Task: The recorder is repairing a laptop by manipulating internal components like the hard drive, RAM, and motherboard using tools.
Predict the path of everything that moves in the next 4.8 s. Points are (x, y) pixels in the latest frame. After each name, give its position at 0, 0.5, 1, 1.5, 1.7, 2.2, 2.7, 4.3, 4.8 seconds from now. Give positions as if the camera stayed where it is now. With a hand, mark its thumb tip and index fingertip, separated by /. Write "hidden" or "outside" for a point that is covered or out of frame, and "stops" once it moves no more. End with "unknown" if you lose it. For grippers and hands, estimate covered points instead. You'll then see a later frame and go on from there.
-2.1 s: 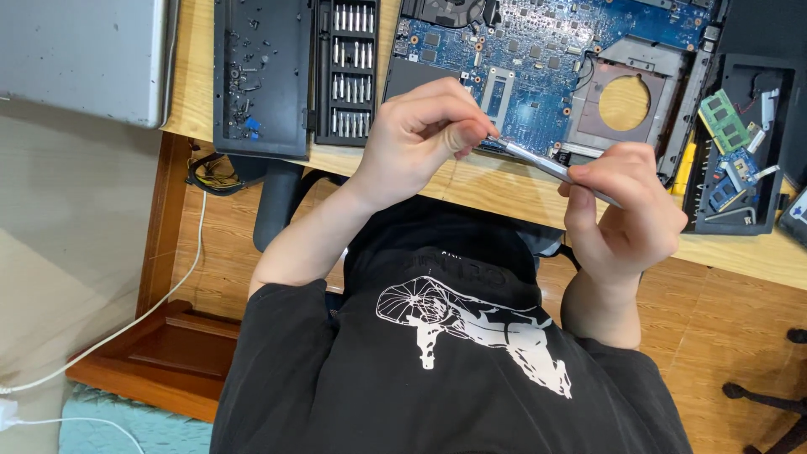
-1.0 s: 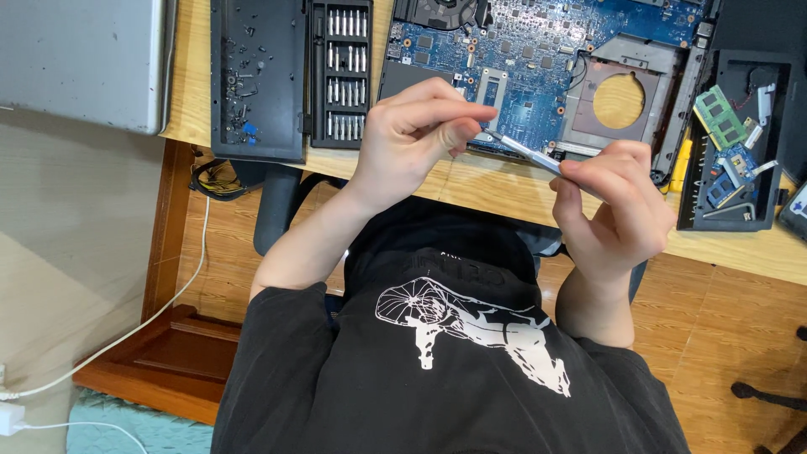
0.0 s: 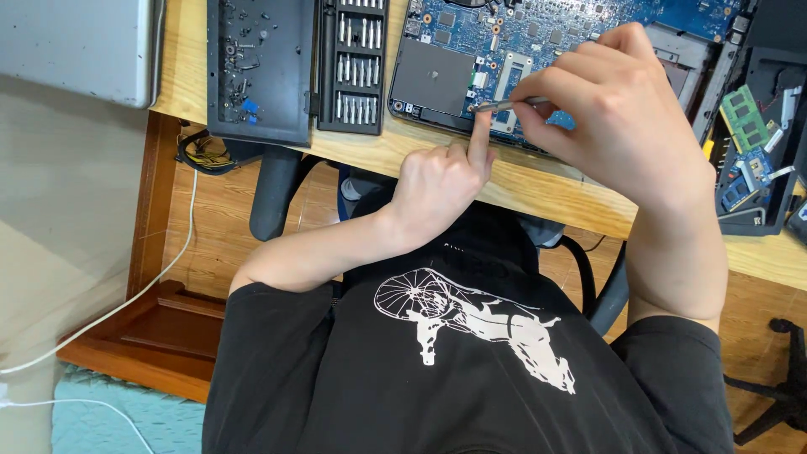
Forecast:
silver precision screwdriver: (520, 102) (511, 99) hidden hidden hidden hidden hidden (618, 142) (619, 141)
left hand: (487, 153)/(481, 109) (485, 151)/(481, 105) (485, 155)/(482, 105) (486, 160)/(479, 115) (488, 158)/(478, 128) (487, 159)/(481, 106) (489, 159)/(478, 108) unknown
right hand: (519, 107)/(526, 99) (509, 104)/(522, 97) (504, 91)/(509, 69) (500, 105)/(507, 80) (512, 112)/(504, 85) (510, 113)/(512, 98) (504, 104)/(515, 85) (628, 144)/(624, 141) (619, 142)/(619, 144)

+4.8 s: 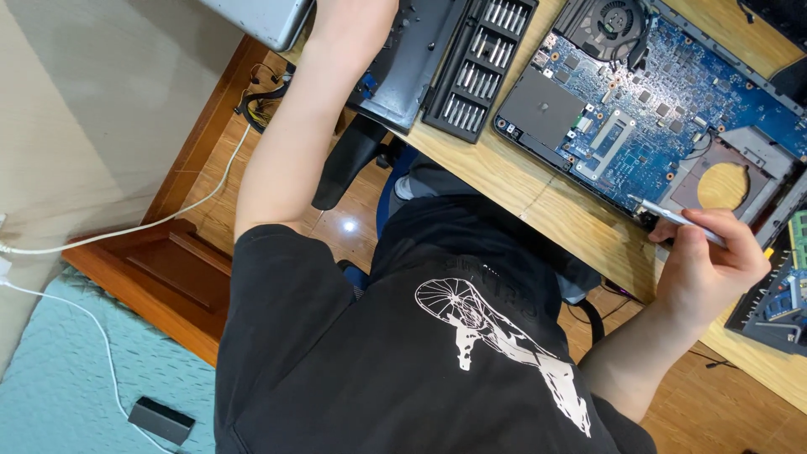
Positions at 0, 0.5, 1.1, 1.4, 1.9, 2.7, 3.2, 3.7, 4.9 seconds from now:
silver precision screwdriver: (687, 224) (681, 225) (675, 224) (674, 224) (660, 216) (616, 202) stops
tiny black screw: hidden hidden (514, 82) (515, 89) (535, 117) (562, 157) stops
right hand: (687, 225)/(686, 227) (685, 223)/(682, 224) (679, 222)/(680, 222) (680, 222)/(681, 221) (669, 220)/(691, 214) (626, 208)/(645, 209) (624, 207)/(643, 208) stops

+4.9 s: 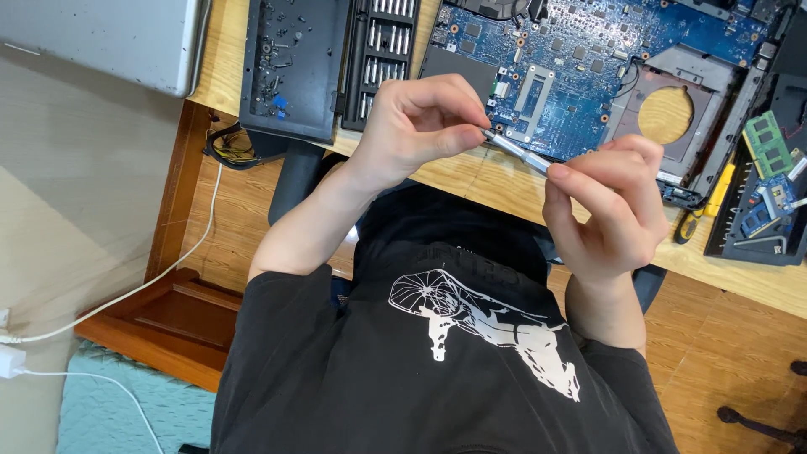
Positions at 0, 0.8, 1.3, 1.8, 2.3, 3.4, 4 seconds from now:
silver precision screwdriver: (540, 164) (555, 53) (501, 32) (488, 40) (480, 37) hidden hidden
left hand: (476, 139)/(483, 125) (464, 114)/(458, 99) (467, 117)/(464, 82) (467, 117)/(466, 82) (466, 115)/(464, 80) (467, 120)/(466, 87) (466, 122)/(467, 88)
right hand: (550, 164)/(559, 169) (588, 77)/(576, 63) (527, 43)/(518, 35) (518, 49)/(513, 40) (498, 41)/(498, 33) (465, 26)/(516, 14) (480, 26)/outside

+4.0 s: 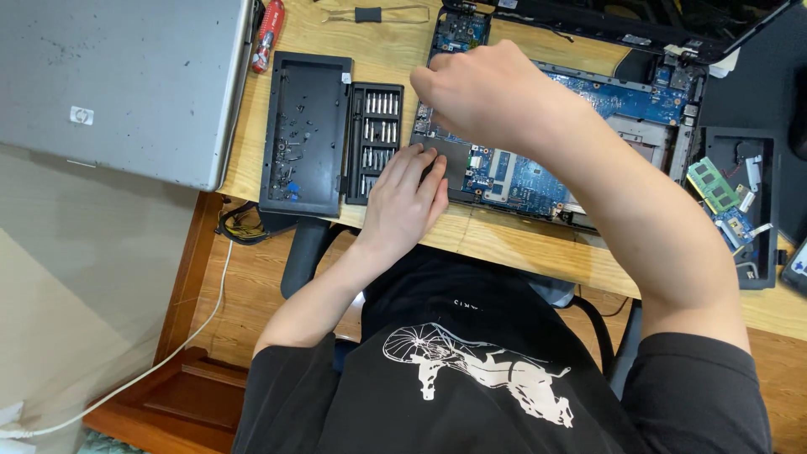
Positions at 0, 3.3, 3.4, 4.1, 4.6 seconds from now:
silver precision screwdriver: hidden (563, 219) (563, 219) (548, 207) (519, 209)
tiny black screw: hidden hidden hidden (439, 169) (464, 186)
right hand: (442, 112)/(445, 90) (567, 220)/(566, 218) (567, 219)/(566, 218) (554, 207)/(556, 207) (523, 213)/(535, 205)

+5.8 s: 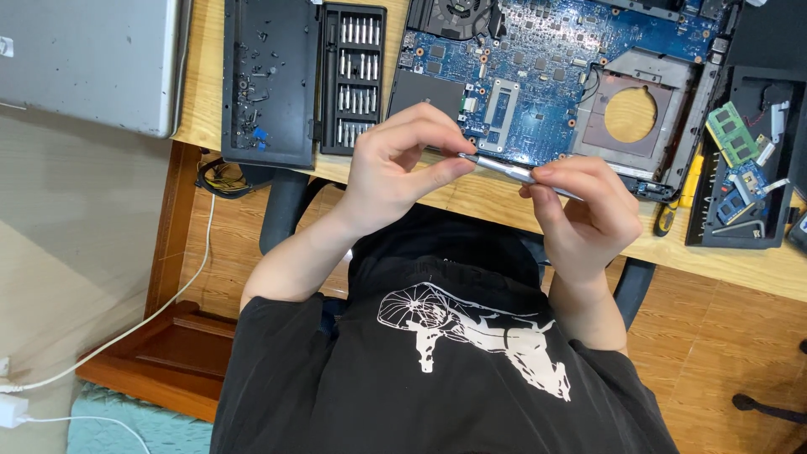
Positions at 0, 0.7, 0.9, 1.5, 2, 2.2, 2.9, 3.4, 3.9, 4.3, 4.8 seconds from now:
silver precision screwdriver: (525, 175) (520, 173) (517, 176) (530, 163) (493, 133) (481, 126) (463, 123) (431, 126) hidden hidden hidden
tiny black screw: (462, 154) (458, 166) (455, 170) hidden hidden hidden hidden hidden hidden hidden hidden
left hand: (465, 170)/(468, 150) (462, 179)/(468, 159) (461, 182)/(467, 161) (445, 163)/(453, 130) (463, 180)/(452, 132) (467, 176)/(455, 124) (472, 175)/(457, 126) (468, 173)/(452, 129) (464, 179)/(439, 185) (464, 180)/(442, 172) (464, 181)/(438, 177)
right hand: (535, 179)/(542, 169) (525, 178)/(534, 169) (524, 180)/(531, 168) (541, 166)/(546, 156) (504, 134)/(502, 125) (490, 124)/(484, 115) (472, 124)/(466, 119) (437, 129)/(440, 116) (431, 127)/(425, 113) (429, 117)/(425, 100) (420, 124)/(424, 112)

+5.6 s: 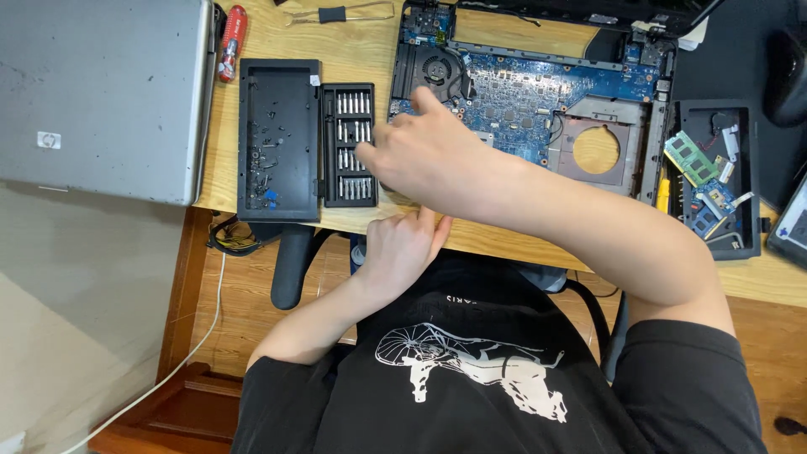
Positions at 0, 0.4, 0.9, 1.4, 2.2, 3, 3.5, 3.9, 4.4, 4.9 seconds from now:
silver precision screwdriver: hidden hidden hidden (396, 269) (772, 192) (388, 136) (330, 122) (328, 120) (311, 149) (311, 149)
left hand: (447, 218)/(424, 219) (447, 217)/(423, 221) (447, 225)/(427, 222) (533, 282)/(516, 265) (502, 266)/(506, 260) (403, 159)/(401, 141) (340, 138)/(325, 133) (342, 128)/(328, 142) (452, 200)/(458, 165) (479, 213)/(481, 159)
right hand: (401, 170)/(405, 166) (408, 173)/(412, 169) (412, 190)/(407, 178) (433, 310)/(409, 274) (765, 215)/(785, 204) (506, 243)/(509, 223) (494, 238)/(487, 227) (495, 238)/(488, 227) (648, 225)/(657, 204) (553, 198)/(571, 165)

